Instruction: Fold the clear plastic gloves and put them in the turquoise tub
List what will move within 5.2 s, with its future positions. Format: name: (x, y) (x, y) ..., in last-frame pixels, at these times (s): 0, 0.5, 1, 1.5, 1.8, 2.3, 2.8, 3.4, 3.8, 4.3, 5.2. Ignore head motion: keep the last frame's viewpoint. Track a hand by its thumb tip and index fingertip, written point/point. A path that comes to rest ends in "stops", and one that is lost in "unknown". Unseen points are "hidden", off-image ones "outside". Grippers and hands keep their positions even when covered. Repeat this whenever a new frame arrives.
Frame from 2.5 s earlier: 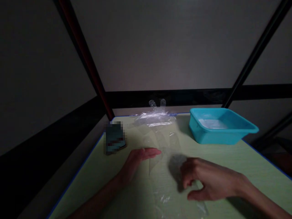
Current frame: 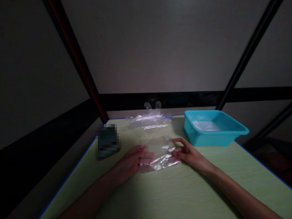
clear plastic glove: (159, 155) (159, 152) (159, 151) (158, 151) (159, 150) (158, 150) (158, 150) (161, 164) (157, 176) (158, 174) (155, 167)
left hand: (147, 150)/(148, 148) (150, 156)/(148, 141) (144, 156)/(147, 139) (159, 178)/(158, 154) (150, 174)/(155, 153) (148, 172)/(152, 156) (148, 172)/(152, 156) (146, 158)/(144, 163) (147, 156)/(143, 158) (139, 153)/(142, 144) (144, 172)/(143, 146)
right hand: (173, 153)/(172, 142) (175, 152)/(171, 150) (178, 152)/(171, 144) (165, 174)/(160, 151) (175, 169)/(173, 165) (175, 164)/(175, 166) (175, 164)/(174, 164) (177, 150)/(179, 153) (173, 159)/(176, 158) (174, 160)/(169, 155) unknown

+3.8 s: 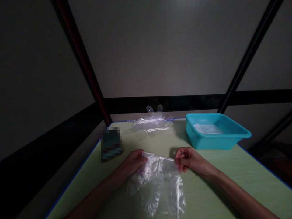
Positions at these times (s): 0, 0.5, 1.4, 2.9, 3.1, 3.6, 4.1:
clear plastic glove: (160, 179) (160, 177) (157, 171) (159, 168) stops
left hand: (150, 159)/(146, 161) (142, 156)/(145, 147) (147, 175)/(145, 149) (153, 188)/(148, 152) (143, 160)/(145, 152) (142, 160)/(144, 156) (142, 160)/(145, 158)
right hand: (176, 162)/(178, 161) (177, 163)/(171, 158) unknown

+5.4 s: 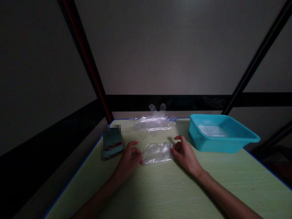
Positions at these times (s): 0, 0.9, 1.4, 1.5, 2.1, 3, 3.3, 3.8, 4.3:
clear plastic glove: (157, 153) (155, 153) (155, 153) (159, 151) (157, 153) (161, 162) (160, 162) (161, 159) (160, 152)
left hand: (143, 154)/(139, 145) (141, 153)/(139, 145) (175, 163)/(165, 144) (170, 163)/(160, 145) (153, 164)/(151, 144) (154, 175)/(160, 172) (157, 182)/(160, 171) (154, 170)/(160, 171) (152, 157)/(152, 166)
right hand: (173, 149)/(174, 141) (164, 160)/(163, 144) (167, 158)/(162, 144) unknown

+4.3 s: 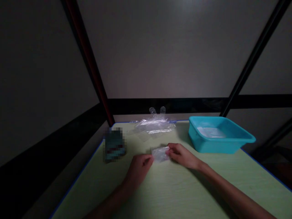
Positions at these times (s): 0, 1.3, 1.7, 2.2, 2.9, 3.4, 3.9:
clear plastic glove: (161, 154) (159, 156) (159, 157) (159, 156) (160, 155) (160, 156) (168, 150)
left hand: (153, 159)/(153, 168) (159, 168)/(161, 152) (160, 169)/(161, 153) (157, 167)/(158, 150) (154, 158)/(154, 162) (155, 157)/(153, 163) (159, 146)/(162, 151)
right hand: (167, 153)/(170, 157) (158, 165)/(156, 149) (158, 166)/(156, 150) (161, 169)/(158, 148) (165, 156)/(167, 156) (165, 152)/(168, 146) (172, 146)/(173, 136)

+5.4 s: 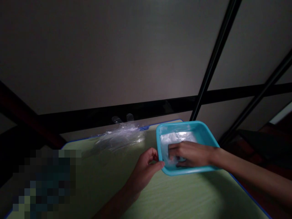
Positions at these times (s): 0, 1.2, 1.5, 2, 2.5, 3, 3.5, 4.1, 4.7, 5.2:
clear plastic glove: (171, 155) (171, 151) (171, 152) (171, 150) stops
clear plastic glove: (124, 135) (124, 135) (124, 135) (124, 135) (124, 135) (124, 135) (124, 135) (116, 140) (102, 150) (115, 193)
left hand: (166, 162)/(161, 162) (165, 156)/(162, 157) (165, 155)/(161, 156) (165, 154)/(162, 154) (164, 152)/(162, 153) (163, 152)/(160, 152) (122, 171)/(121, 171) (89, 189)/(87, 188) (91, 191)/(91, 177) (77, 183)/(92, 171)
right hand: (180, 164)/(172, 163) (173, 151)/(167, 147) (171, 154)/(166, 154) (169, 148)/(165, 147) (172, 148)/(165, 145) (178, 130)/(170, 131) (128, 147)/(127, 144) (121, 147)/(119, 146) (110, 147)/(112, 150) (139, 167)/(138, 172)

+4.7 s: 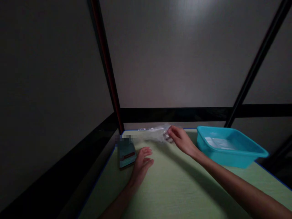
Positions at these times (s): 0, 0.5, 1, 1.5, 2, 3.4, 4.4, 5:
clear plastic glove: (159, 133) (167, 166) (169, 180) (171, 180) (170, 179) (170, 176) (175, 176) (175, 177)
left hand: (153, 159)/(150, 151) (147, 149)/(149, 147) (155, 166)/(156, 158) (154, 167)/(156, 162) (175, 169)/(170, 156) (168, 204)/(164, 169) (155, 166)/(158, 154) (171, 166)/(173, 154)
right hand: (168, 130)/(166, 135) (184, 153)/(182, 157) (184, 186)/(174, 179) (187, 167)/(179, 161) (177, 169)/(174, 155) (181, 169)/(179, 154) outside/(196, 204) (191, 187)/(180, 177)

